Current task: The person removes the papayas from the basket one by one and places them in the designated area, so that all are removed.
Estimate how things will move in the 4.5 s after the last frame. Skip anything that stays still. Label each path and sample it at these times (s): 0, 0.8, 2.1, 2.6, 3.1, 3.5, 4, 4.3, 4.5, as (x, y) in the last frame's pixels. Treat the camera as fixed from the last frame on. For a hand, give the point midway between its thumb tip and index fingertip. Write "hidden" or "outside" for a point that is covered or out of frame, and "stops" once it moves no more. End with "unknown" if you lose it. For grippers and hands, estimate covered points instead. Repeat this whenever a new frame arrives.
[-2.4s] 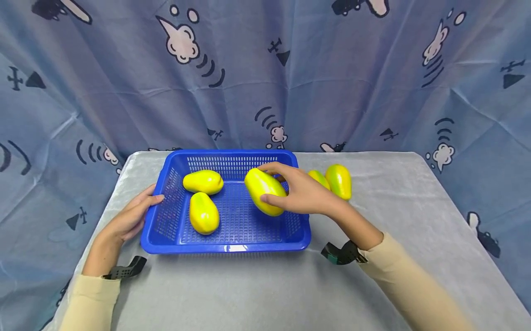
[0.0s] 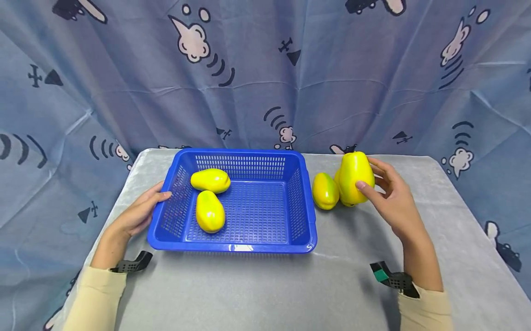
yellow papaya: (356, 178) (375, 179) (375, 192) stops
right hand: (369, 170) (389, 171) (385, 183) stops

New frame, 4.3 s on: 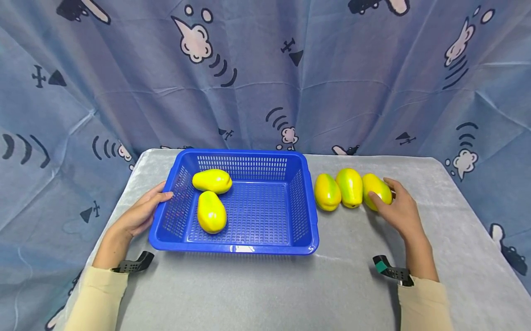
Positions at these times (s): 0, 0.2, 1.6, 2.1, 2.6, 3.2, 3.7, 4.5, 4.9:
right hand: (386, 185) (387, 184) (383, 174) (374, 174) (368, 175) (347, 177) (329, 177) (295, 173) (277, 175)

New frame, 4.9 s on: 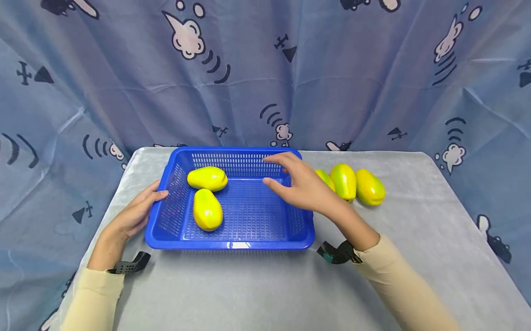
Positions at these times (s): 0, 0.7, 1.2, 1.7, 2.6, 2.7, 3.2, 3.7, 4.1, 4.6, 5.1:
yellow papaya: (207, 210) (207, 210) (207, 210) (207, 210) (206, 210) (206, 211) (204, 208) (201, 209) (205, 209) (222, 205) (235, 202)
right hand: (273, 172) (245, 181) (230, 191) (217, 196) (204, 206) (205, 206) (206, 203) (204, 204) (209, 203) (227, 202) (244, 200)

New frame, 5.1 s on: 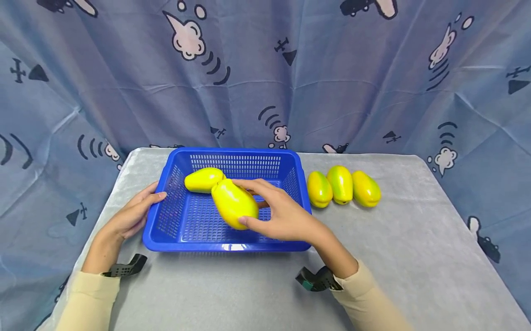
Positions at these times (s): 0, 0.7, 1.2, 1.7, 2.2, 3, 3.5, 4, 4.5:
yellow papaya: (235, 204) (258, 203) (279, 205) (305, 207) (331, 207) (350, 218) (345, 223) (342, 222) (337, 219)
right hand: (245, 201) (270, 199) (293, 201) (319, 204) (347, 206) (361, 214) (358, 217) stops

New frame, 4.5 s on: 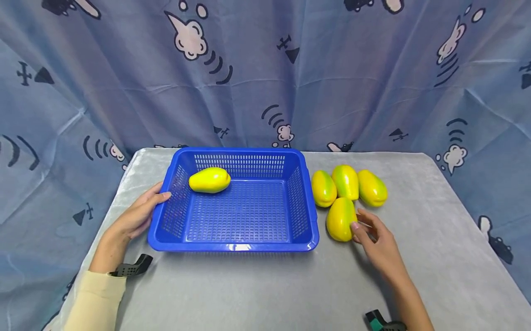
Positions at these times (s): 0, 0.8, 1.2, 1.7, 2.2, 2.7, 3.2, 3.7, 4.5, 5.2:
right hand: (362, 216) (368, 215) (368, 203) (341, 185) (323, 178) (304, 173) (283, 169) (265, 171) (243, 171) (233, 169)

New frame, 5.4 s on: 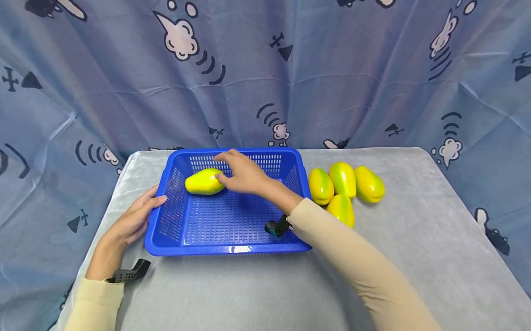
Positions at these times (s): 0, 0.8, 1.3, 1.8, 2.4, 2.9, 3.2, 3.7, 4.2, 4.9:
yellow papaya: (206, 182) (205, 183) (208, 183) (207, 187) (208, 187) (213, 183) (220, 181) (225, 181) (232, 186) (245, 193)
right hand: (225, 168) (215, 178) (215, 180) (214, 185) (214, 186) (220, 183) (226, 181) (231, 179) (239, 183) (256, 190)

